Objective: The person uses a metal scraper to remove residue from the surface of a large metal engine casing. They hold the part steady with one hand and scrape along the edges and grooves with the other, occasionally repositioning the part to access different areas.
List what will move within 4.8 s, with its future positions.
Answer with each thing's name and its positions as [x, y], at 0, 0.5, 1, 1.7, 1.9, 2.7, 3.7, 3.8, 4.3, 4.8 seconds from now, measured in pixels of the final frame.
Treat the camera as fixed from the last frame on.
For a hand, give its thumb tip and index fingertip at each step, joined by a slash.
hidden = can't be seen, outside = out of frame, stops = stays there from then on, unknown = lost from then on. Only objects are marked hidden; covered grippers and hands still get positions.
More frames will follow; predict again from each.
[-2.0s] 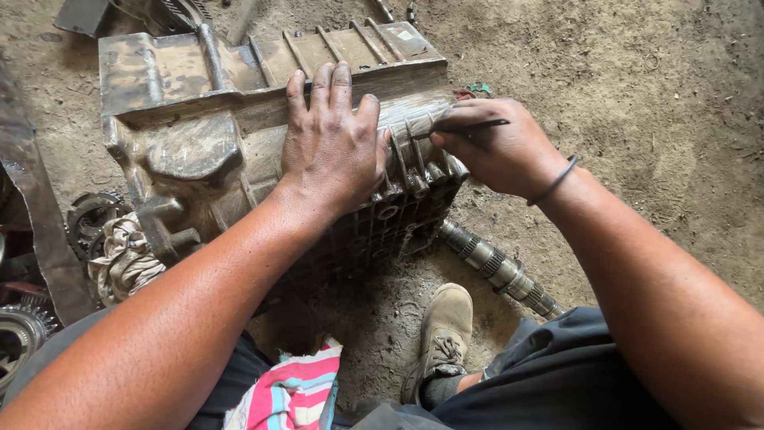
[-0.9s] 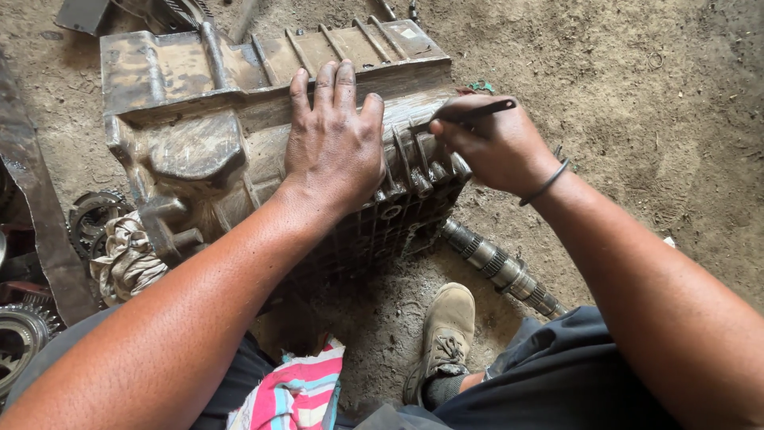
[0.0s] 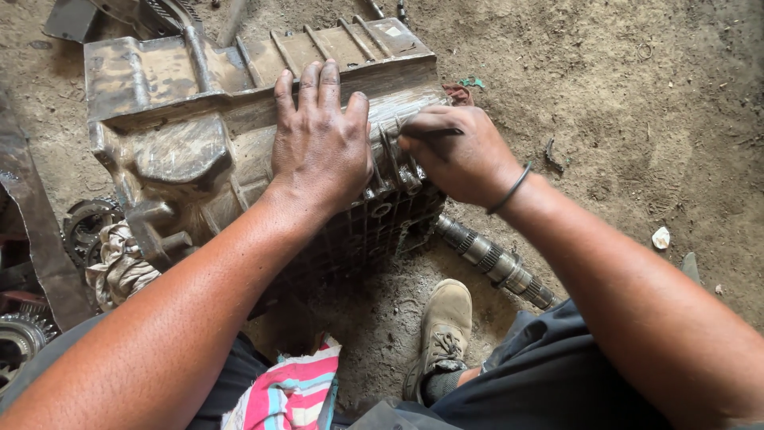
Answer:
thin flat metal scraper: [430, 134] [433, 125] [422, 126] [433, 127] [435, 125] [443, 120] [427, 131] [426, 132] [427, 119] [423, 118]
left hand: [360, 119]/[347, 109] [358, 118]/[345, 113] [359, 119]/[346, 113] [352, 124]/[346, 111] [349, 126]/[345, 110] [374, 150]/[359, 130] [344, 120]/[345, 103] stops
right hand: [403, 138]/[404, 140] [406, 127]/[410, 132] [397, 142]/[403, 140] [397, 133]/[402, 142] [405, 140]/[406, 152] [414, 123]/[409, 142] [391, 137]/[387, 129] [392, 147]/[388, 140] [391, 139]/[388, 131] [386, 137]/[383, 130]

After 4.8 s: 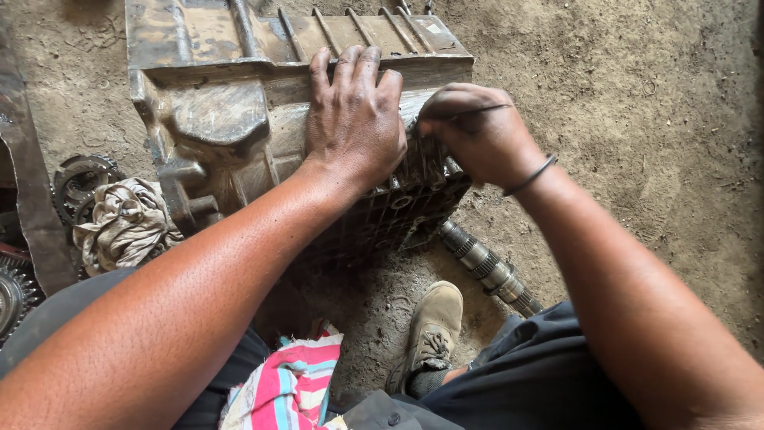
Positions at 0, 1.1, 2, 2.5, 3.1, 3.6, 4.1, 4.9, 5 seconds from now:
large metal engine casing: [301, 136] [304, 132] [310, 124] [311, 127] stops
thin flat metal scraper: [461, 115] [451, 132] [465, 102] [493, 88] [485, 84] [488, 85] [490, 87] [489, 87] [488, 94]
right hand: [420, 129]/[419, 121] [422, 161]/[415, 153] [435, 110]/[439, 105] [448, 105]/[449, 105] [444, 122]/[446, 120] [444, 115]/[443, 114] [454, 91]/[455, 92] [448, 113]/[451, 115] [445, 131]/[444, 124]

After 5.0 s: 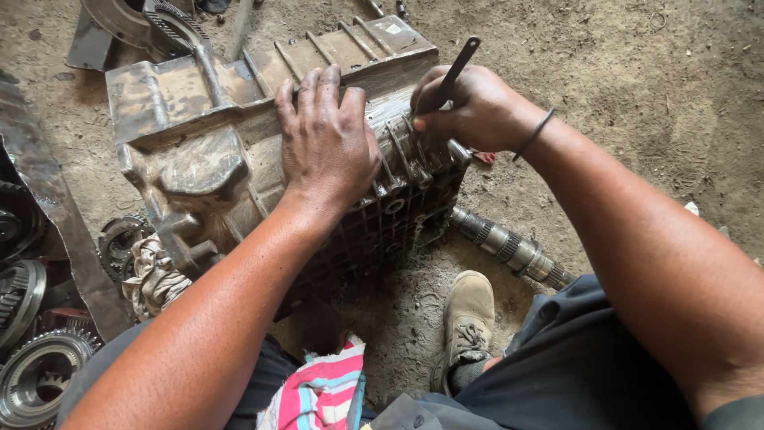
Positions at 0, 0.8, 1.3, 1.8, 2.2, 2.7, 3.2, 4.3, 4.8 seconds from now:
large metal engine casing: [288, 158] [292, 164] [292, 166] [298, 169] [315, 179] [318, 180] [307, 175] [290, 165] [290, 166]
thin flat metal scraper: [446, 84] [457, 63] [421, 78] [424, 80] [438, 64] [441, 52] [457, 40] [469, 50] [469, 51]
left hand: [351, 122]/[346, 107] [355, 124]/[352, 113] [353, 122]/[351, 111] [340, 118]/[349, 110] [301, 112]/[311, 116] [273, 111]/[283, 128] [280, 102]/[273, 106] [326, 140]/[287, 72] [327, 141]/[290, 70]
right hand: [411, 130]/[411, 123] [432, 86]/[435, 92] [413, 86]/[420, 95] [409, 88]/[418, 100] [417, 79]/[421, 88] [425, 71]/[429, 82] [436, 58]/[447, 64] [440, 73]/[445, 85] [440, 75]/[446, 82]

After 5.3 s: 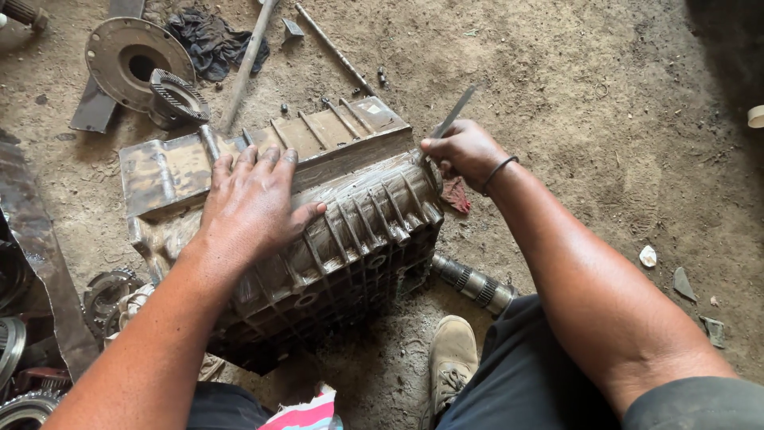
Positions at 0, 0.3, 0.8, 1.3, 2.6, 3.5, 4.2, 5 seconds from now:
thin flat metal scraper: [448, 119] [458, 123] [454, 129] [447, 122] [432, 108] [420, 117] [393, 126] [413, 117]
right hand: [423, 141]/[427, 149] [433, 144]/[434, 151] [427, 154]/[429, 157] [425, 144]/[428, 149] [402, 134]/[408, 141] [403, 143]/[410, 148] [387, 153]/[389, 158] [394, 139]/[402, 143]

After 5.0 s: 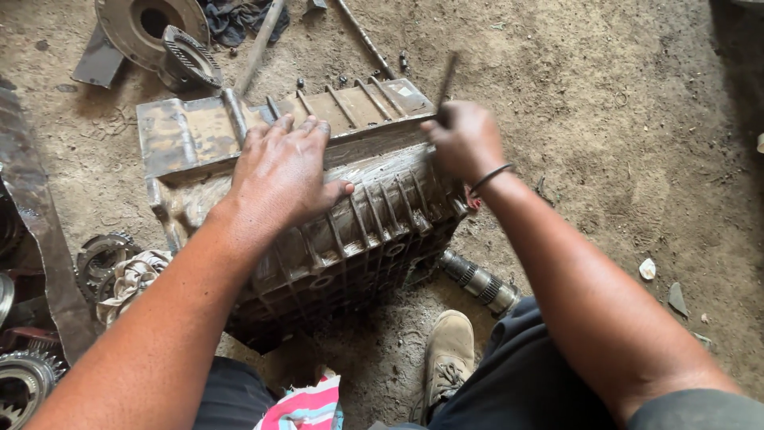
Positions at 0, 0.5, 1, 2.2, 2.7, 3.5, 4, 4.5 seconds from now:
large metal engine casing: [306, 205] [307, 206] [308, 202] [323, 198] [327, 200] stops
thin flat metal scraper: [442, 102] [401, 117] [388, 120] [371, 123] [377, 130] [373, 125] [373, 118] [365, 142]
left hand: [347, 190]/[314, 120] [349, 191]/[315, 122] [344, 183]/[315, 122] [266, 161]/[288, 146] [275, 160]/[299, 149] [280, 164]/[304, 151] [288, 165]/[306, 150] [279, 159]/[299, 150]
right hand: [419, 122]/[427, 129] [395, 131]/[396, 137] [376, 144]/[385, 149] [372, 135]/[373, 142] [369, 138]/[372, 148] [362, 141]/[370, 143] [356, 149]/[361, 152] [357, 152]/[358, 155]

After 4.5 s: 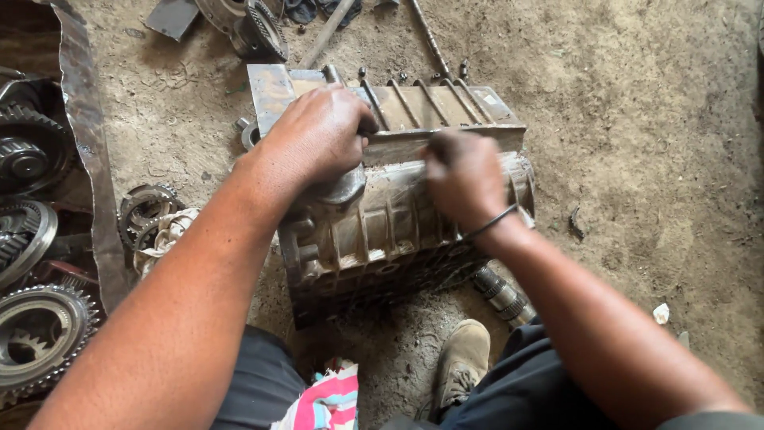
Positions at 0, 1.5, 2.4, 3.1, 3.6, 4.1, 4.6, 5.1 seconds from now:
thin flat metal scraper: [434, 141] [444, 119] [380, 131] [384, 146] [417, 133] [420, 152] [427, 152] [419, 145]
left hand: [348, 141]/[366, 136] [363, 146]/[367, 141] [368, 146]/[371, 133] [359, 140]/[369, 132] [389, 133]/[400, 121] [398, 132]/[401, 130] [352, 138]/[348, 131] [355, 132]/[349, 126]
right hand: [426, 148]/[424, 152] [425, 148]/[424, 153] [387, 160]/[379, 161] [387, 168]/[382, 175] [393, 174]/[390, 177] [395, 175]/[398, 187] [397, 163]/[401, 185] [383, 171]/[386, 194]

